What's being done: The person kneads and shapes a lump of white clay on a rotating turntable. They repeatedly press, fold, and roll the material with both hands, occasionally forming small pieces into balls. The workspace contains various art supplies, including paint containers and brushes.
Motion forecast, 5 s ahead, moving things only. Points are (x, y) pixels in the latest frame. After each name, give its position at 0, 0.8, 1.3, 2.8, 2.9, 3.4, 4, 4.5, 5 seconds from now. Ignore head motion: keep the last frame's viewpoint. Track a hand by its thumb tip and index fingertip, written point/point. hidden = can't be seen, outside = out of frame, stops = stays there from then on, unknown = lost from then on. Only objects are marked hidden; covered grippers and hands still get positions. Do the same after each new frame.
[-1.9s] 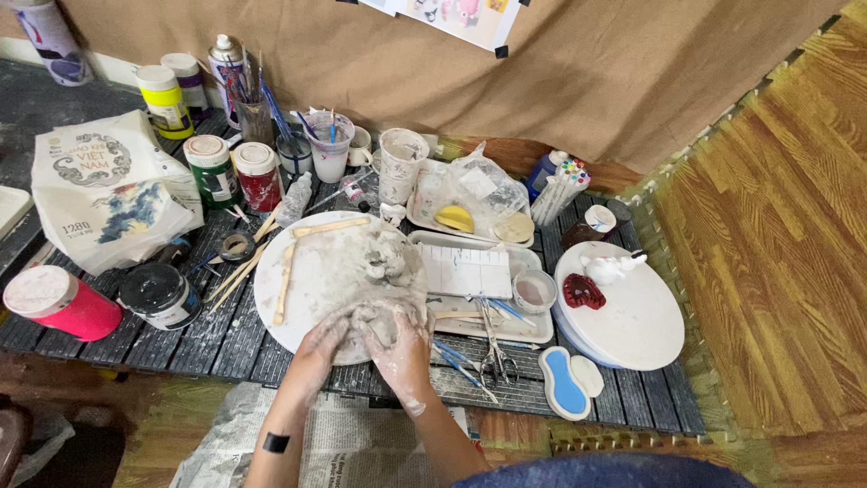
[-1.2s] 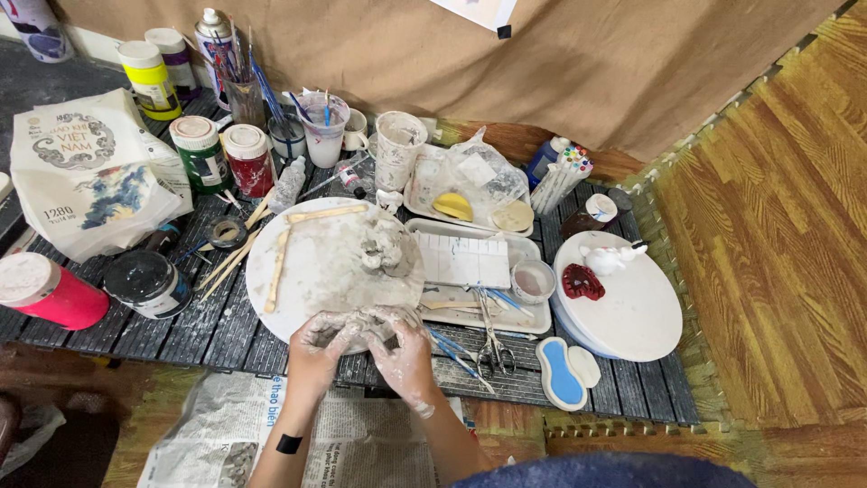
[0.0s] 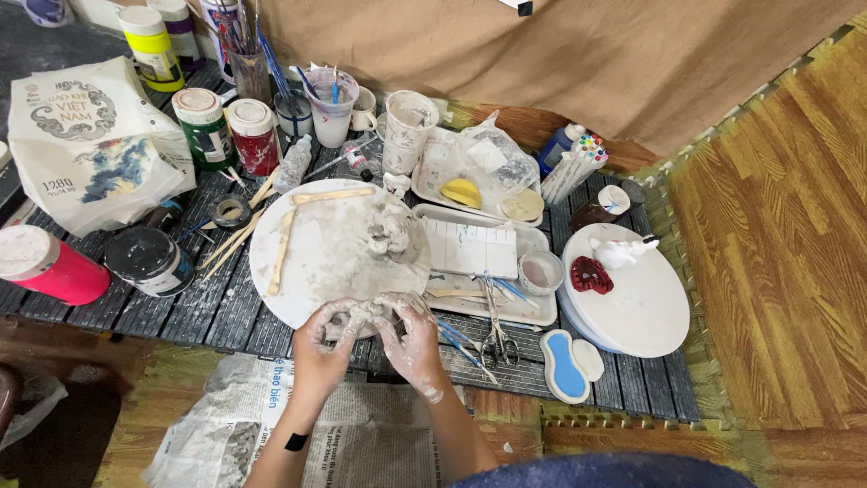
small ball of white clay: (366, 314) (355, 315) (375, 321) (303, 310) (303, 313) (320, 327) (341, 329) (339, 322) hidden
left hand: (359, 321)/(354, 305) (334, 281)/(358, 263) (359, 316)/(386, 304) (317, 310)/(314, 296) (324, 312)/(316, 297) (350, 328)/(333, 319) (321, 311)/(338, 319) (315, 303)/(339, 285) (289, 329)/(328, 281)
right hand: (380, 320)/(380, 301) (366, 330)/(368, 303) (372, 332)/(380, 311) (407, 261)/(413, 229) (395, 269)/(407, 230) (410, 266)/(410, 236) (342, 343)/(339, 315) (330, 365)/(331, 329) (333, 380)/(330, 305)

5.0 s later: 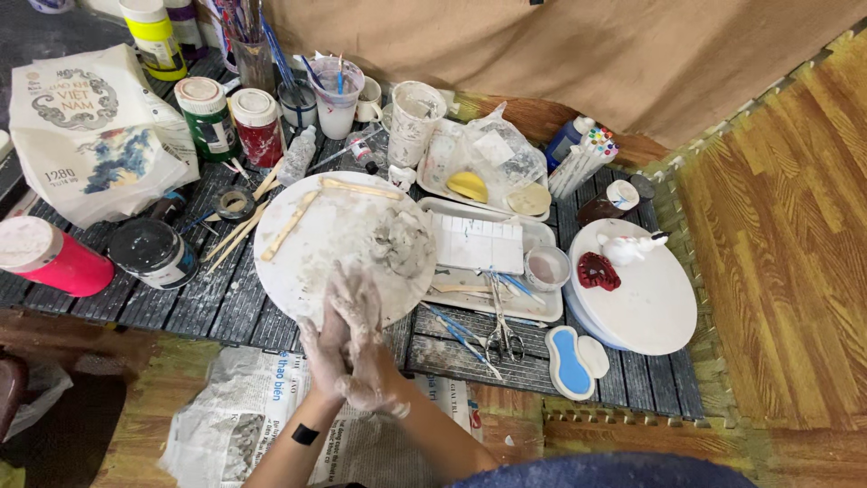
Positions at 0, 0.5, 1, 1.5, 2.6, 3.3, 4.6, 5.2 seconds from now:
small ball of white clay: hidden hidden hidden hidden hidden (356, 309) (372, 295) (403, 278)
left hand: (296, 320)/(333, 272) (276, 327)/(337, 277) (306, 344)/(367, 297) (289, 465)/(290, 343) (297, 361)/(357, 273) (317, 268)/(376, 251) (366, 319)/(358, 289) (357, 310)/(356, 297)
right hand: (341, 372)/(337, 297) (360, 383)/(344, 295) (358, 363)/(346, 278) (325, 456)/(316, 362) (367, 342)/(409, 255) (377, 283)/(376, 258) (383, 306)/(385, 280) (413, 284)/(404, 267)

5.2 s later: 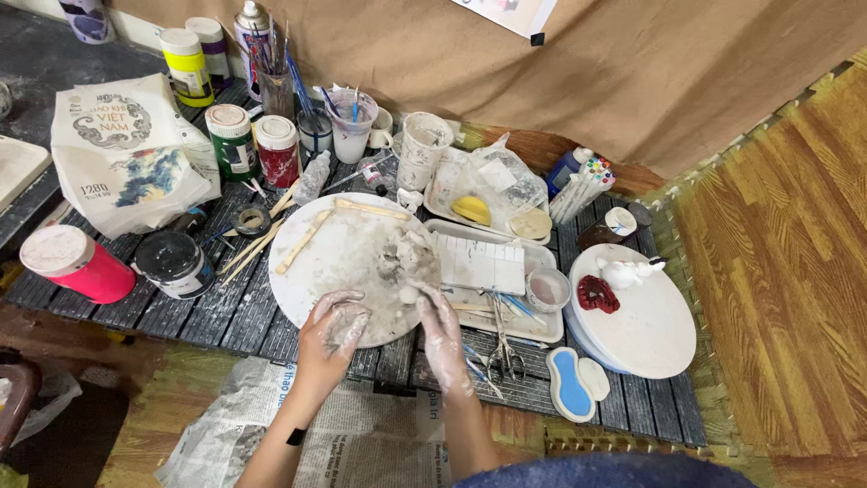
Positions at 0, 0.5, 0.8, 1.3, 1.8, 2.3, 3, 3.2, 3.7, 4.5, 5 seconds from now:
small ball of white clay: (409, 294) (437, 286) (439, 281) (388, 312) (379, 315) (371, 322) stops
left hand: (364, 322)/(365, 310) (358, 322)/(361, 312) (355, 321)/(358, 311) (396, 328)/(387, 303) (386, 335)/(374, 302) (368, 348)/(356, 317) (377, 341)/(364, 319) (377, 344)/(365, 319) (370, 348)/(347, 310) (372, 346)/(357, 299) (345, 342)/(347, 318)
right hand: (418, 301)/(410, 285) (433, 293)/(431, 275) (435, 292)/(445, 265) (391, 321)/(394, 298) (386, 330)/(387, 306) (395, 331)/(381, 311) (394, 338)/(381, 319) (403, 340)/(389, 317) (393, 340)/(385, 313) (380, 337)/(383, 311) (368, 338)/(371, 315)

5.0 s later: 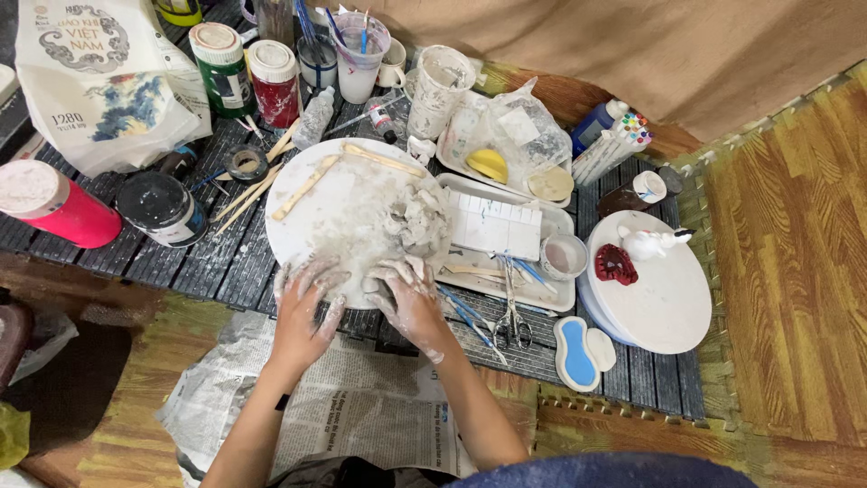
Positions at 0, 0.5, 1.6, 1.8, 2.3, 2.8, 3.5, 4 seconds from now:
small ball of white clay: (371, 285) (397, 293) (381, 308) (380, 307) (383, 299) (379, 305) (351, 294) (327, 285)
left hand: (342, 303)/(345, 277) (368, 316)/(359, 287) (362, 336)/(372, 305) (355, 338)/(360, 311) (378, 332)/(370, 290) (367, 322)/(366, 296) (365, 315)/(362, 296) (337, 299)/(317, 264)
right hand: (367, 298)/(371, 273) (412, 293)/(388, 284) (395, 316)/(387, 294) (394, 314)/(382, 292) (399, 306)/(384, 285) (392, 313)/(389, 289) (396, 293)/(406, 264) (427, 231)/(428, 214)

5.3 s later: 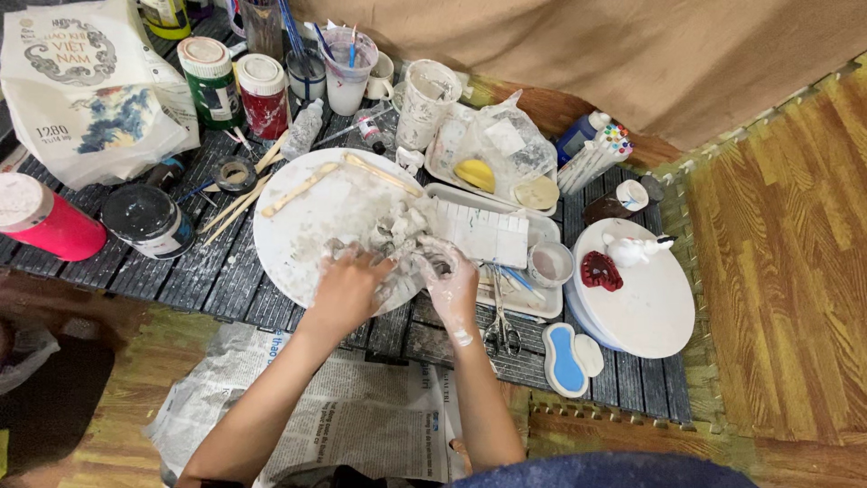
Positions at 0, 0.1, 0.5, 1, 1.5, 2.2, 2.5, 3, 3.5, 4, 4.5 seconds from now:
left hand: (376, 291)/(391, 261) (384, 287)/(391, 255) (384, 287)/(391, 252) (380, 291)/(389, 259) (383, 301)/(387, 247) (379, 325)/(368, 276) (330, 271)/(358, 245) (345, 267)/(369, 250) (345, 284)/(378, 262) (314, 306)/(340, 234) (253, 303)/(316, 234)
right hand: (416, 259)/(426, 241) (415, 262)/(423, 242) (425, 265)/(427, 253) (418, 251)/(423, 240) (427, 280)/(420, 269) (381, 314)/(387, 296) (370, 307)/(383, 284) (361, 299)/(367, 279) (357, 303)/(385, 274) (337, 335)/(352, 261) (343, 368)/(355, 272)

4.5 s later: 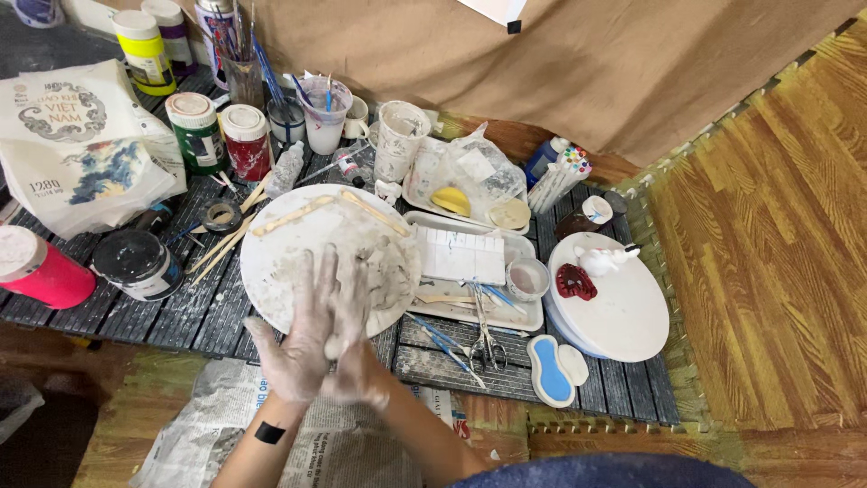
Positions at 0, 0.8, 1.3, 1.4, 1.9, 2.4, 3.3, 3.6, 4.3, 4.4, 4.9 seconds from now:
small ball of white clay: hidden hidden hidden hidden hidden (349, 355) (357, 320) (379, 310) (419, 292) (419, 295) (353, 316)
left hand: (247, 328)/(306, 261) (284, 346)/(336, 280) (278, 347)/(345, 279) (243, 343)/(319, 264) (250, 343)/(308, 264) (277, 334)/(335, 275) (337, 307)/(348, 268) (357, 309)/(364, 287) (388, 286)/(373, 243) (395, 294)/(369, 245) (315, 290)/(357, 263)
right hand: (335, 383)/(343, 292) (311, 329)/(341, 258) (320, 361)/(356, 267) (330, 397)/(371, 277) (326, 423)/(351, 324) (329, 370)/(355, 288) (349, 336)/(357, 302) (368, 319)/(379, 294) (412, 303)/(422, 278) (412, 307)/(429, 278) (357, 328)/(361, 304)

